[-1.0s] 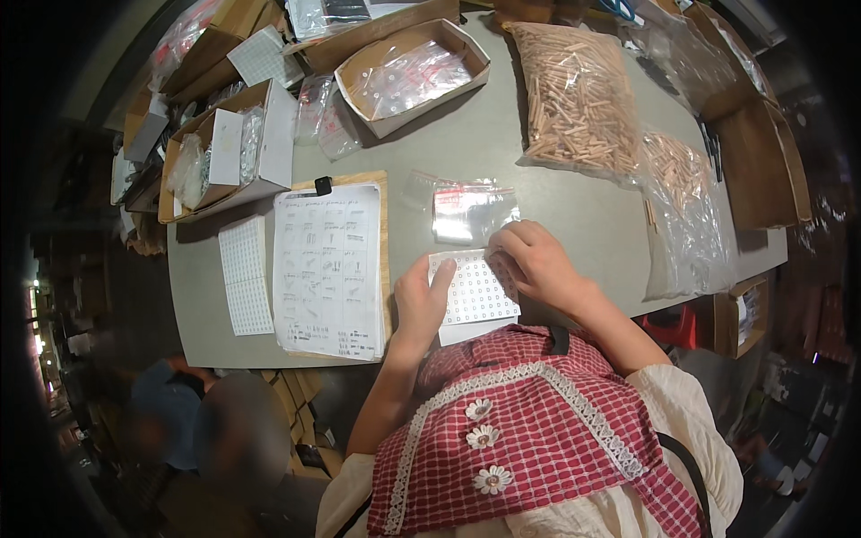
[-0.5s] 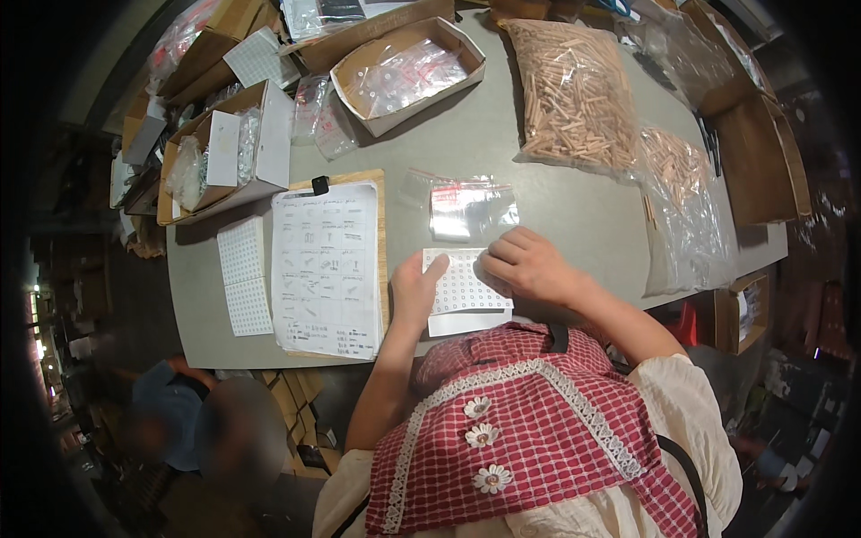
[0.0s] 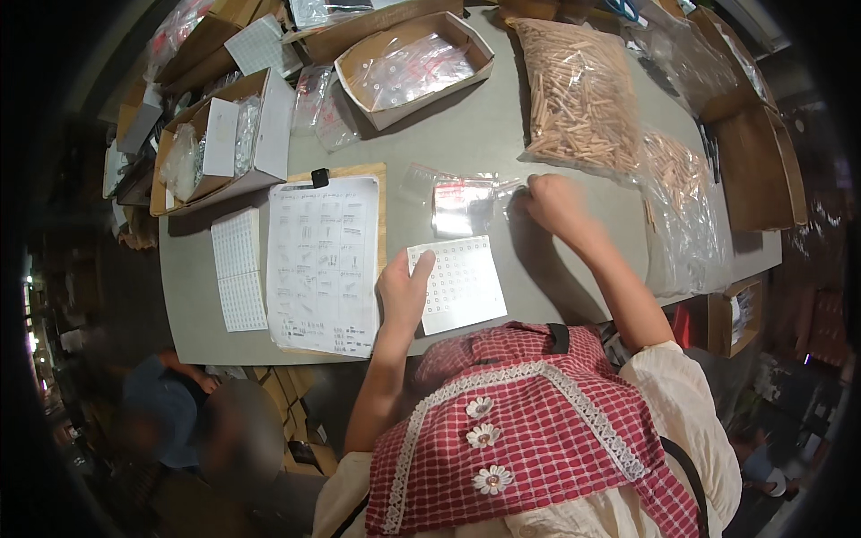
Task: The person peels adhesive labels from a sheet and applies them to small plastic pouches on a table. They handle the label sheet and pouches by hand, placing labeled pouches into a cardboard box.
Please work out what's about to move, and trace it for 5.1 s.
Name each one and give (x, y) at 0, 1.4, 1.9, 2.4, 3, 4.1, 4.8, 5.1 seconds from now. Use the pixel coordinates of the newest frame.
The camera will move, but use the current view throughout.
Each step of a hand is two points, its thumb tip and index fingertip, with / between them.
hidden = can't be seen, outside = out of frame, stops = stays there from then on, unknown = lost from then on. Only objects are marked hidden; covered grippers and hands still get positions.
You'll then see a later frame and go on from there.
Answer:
white label sheet: (456, 282) (450, 270) (452, 269) (453, 268) (455, 278) (452, 272) (450, 268) (453, 264)
small clear plastic pouch: (503, 196) (565, 221) (488, 76) hidden hidden hidden hidden hidden
small clear plastic pouch: hidden (544, 198) (544, 198) (544, 198) (544, 198) (544, 198) (549, 203) (467, 84)
right hand: (531, 198)/(535, 193) (570, 231)/(574, 212) (490, 94)/(494, 94) (481, 231)/(479, 215) (494, 248)/(489, 237) (570, 230)/(569, 217) (547, 191)/(550, 183) (479, 76)/(478, 81)

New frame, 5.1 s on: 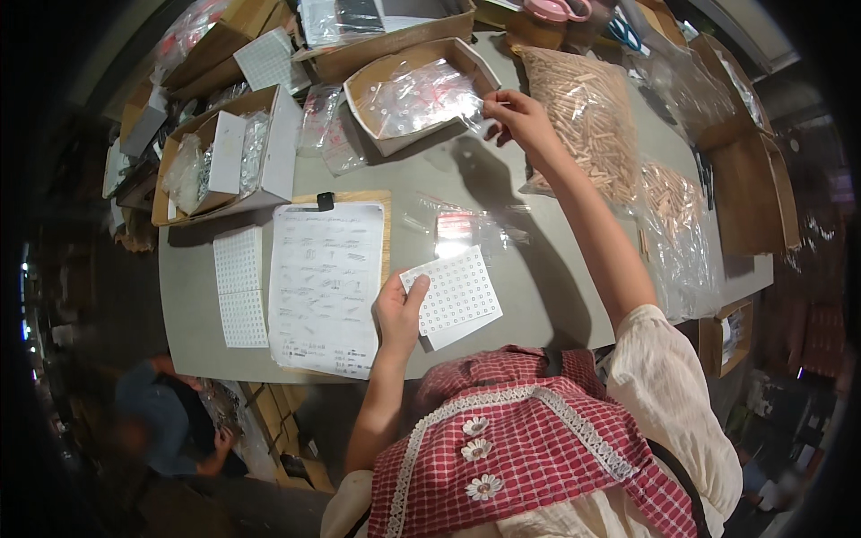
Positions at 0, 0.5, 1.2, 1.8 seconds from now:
white label sheet: (452, 292) (453, 301) (473, 317) (465, 312)
left hand: (422, 278)/(422, 272) (433, 284)/(432, 276) (443, 295)/(444, 289) (448, 289)/(446, 286)
right hand: (484, 109)/(483, 112) (478, 286)/(473, 258) (499, 291)/(503, 287) (499, 295)/(490, 277)

